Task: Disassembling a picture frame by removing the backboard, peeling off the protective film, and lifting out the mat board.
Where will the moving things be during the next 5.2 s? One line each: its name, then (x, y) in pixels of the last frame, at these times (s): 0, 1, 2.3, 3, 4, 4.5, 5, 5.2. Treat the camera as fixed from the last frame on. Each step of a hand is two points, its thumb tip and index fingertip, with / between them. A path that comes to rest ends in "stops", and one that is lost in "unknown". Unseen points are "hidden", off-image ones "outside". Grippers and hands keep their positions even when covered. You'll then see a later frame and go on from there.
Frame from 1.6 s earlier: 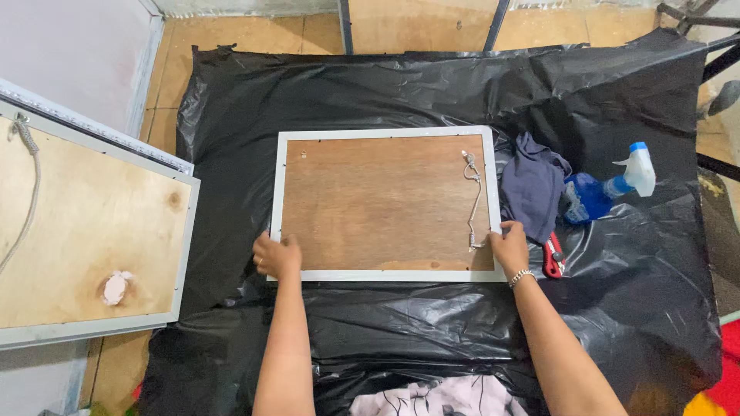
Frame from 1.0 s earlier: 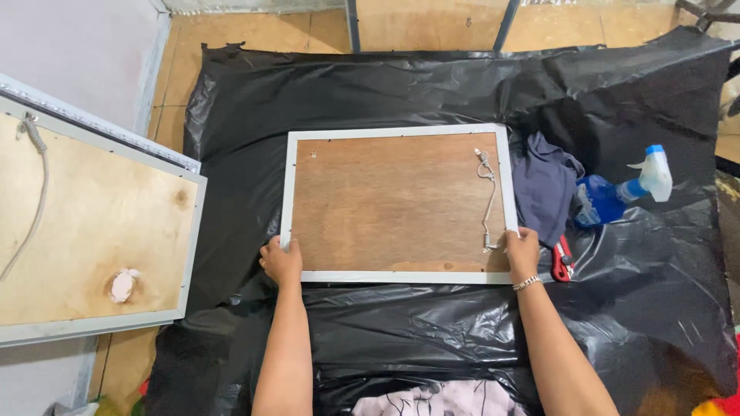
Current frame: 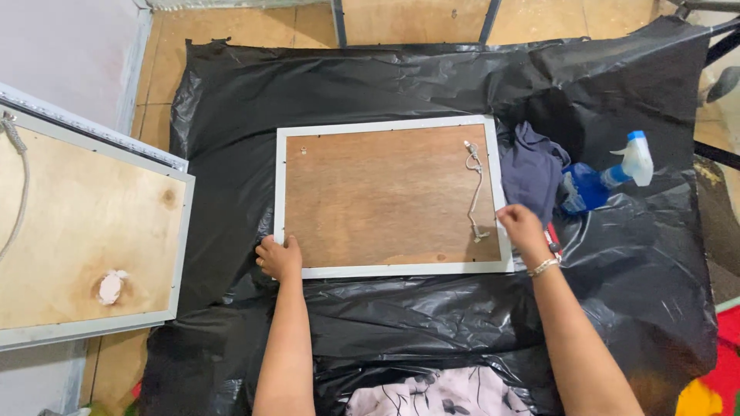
left hand: (291, 238)/(272, 238) (367, 234)/(348, 213) stops
right hand: (497, 217)/(498, 216) (443, 230)/(456, 208) (440, 230)/(448, 208) (439, 230)/(449, 206) (438, 230)/(446, 205) stops

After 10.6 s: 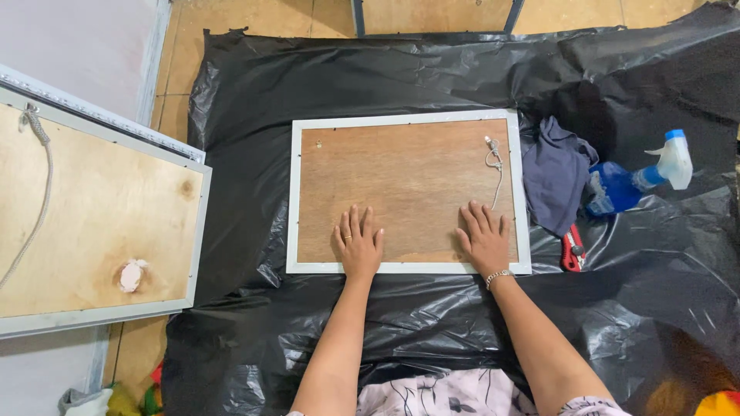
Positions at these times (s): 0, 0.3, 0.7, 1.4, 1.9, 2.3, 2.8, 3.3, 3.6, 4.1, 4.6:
left hand: (383, 230)/(370, 207) (383, 230)/(370, 208) (383, 230)/(370, 208) (382, 233)/(370, 211) (380, 237)/(370, 218) (325, 234)/(329, 225) (329, 238)/(329, 233) (325, 234)/(327, 229) (325, 234)/(328, 229) (338, 234)/(338, 235) (348, 276)/(338, 257)
right hand: (456, 230)/(461, 209) (454, 231)/(461, 209) (455, 232)/(459, 207) (516, 205)/(516, 202) (481, 232)/(485, 230) (574, 221)/(575, 218) (559, 187)/(566, 177) (544, 182)/(558, 146) (557, 181)/(550, 173) (504, 236)/(500, 225) (501, 239)/(505, 237)

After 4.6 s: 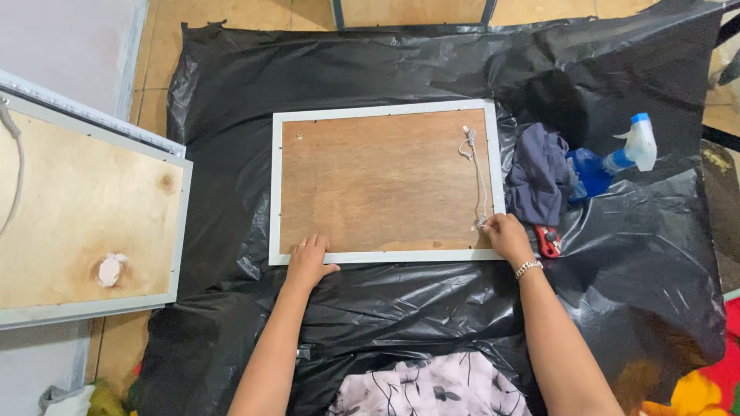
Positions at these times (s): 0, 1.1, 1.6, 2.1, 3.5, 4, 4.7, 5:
red utility knife: (548, 239) (548, 222) (577, 188) (544, 211) (492, 203) (492, 207) (517, 200) (522, 212)
left hand: (335, 270)/(325, 251) (392, 265)/(390, 252) (389, 256)/(388, 252) (389, 255)/(384, 252) (390, 255)/(385, 253) (390, 256)/(385, 252) (420, 297)/(418, 281) (458, 245)/(459, 245)
right hand: (485, 230)/(489, 228) (535, 223)/(561, 216) (597, 185)/(604, 185) (582, 206)/(560, 209) (502, 208)/(499, 208) (498, 208)/(494, 200) (505, 220)/(508, 212) (485, 232)/(480, 226)

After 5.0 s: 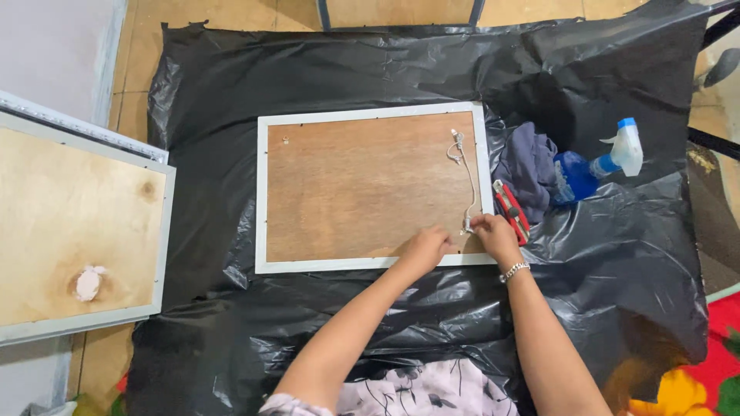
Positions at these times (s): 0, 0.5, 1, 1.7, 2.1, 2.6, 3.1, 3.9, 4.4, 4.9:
gray hanging cord: (471, 183) (475, 170) (470, 165) (463, 167) (463, 166) (461, 174) (466, 175) (466, 174) (462, 173) (460, 179)
left hand: (449, 245)/(449, 245) (461, 226)/(472, 212) (463, 230)/(461, 223) (456, 226)/(452, 220) (460, 221)/(455, 216) (461, 231)/(456, 228) (454, 224)/(449, 226) (459, 227)/(455, 227) (461, 230)/(454, 228) (457, 223)/(456, 228)
right hand: (476, 232)/(471, 226) (475, 234)/(466, 225) (468, 230)/(469, 223) (467, 236)/(471, 225) (463, 231)/(463, 225) (464, 227)/(465, 228) (465, 225)/(465, 225) (466, 232)/(463, 227) stops

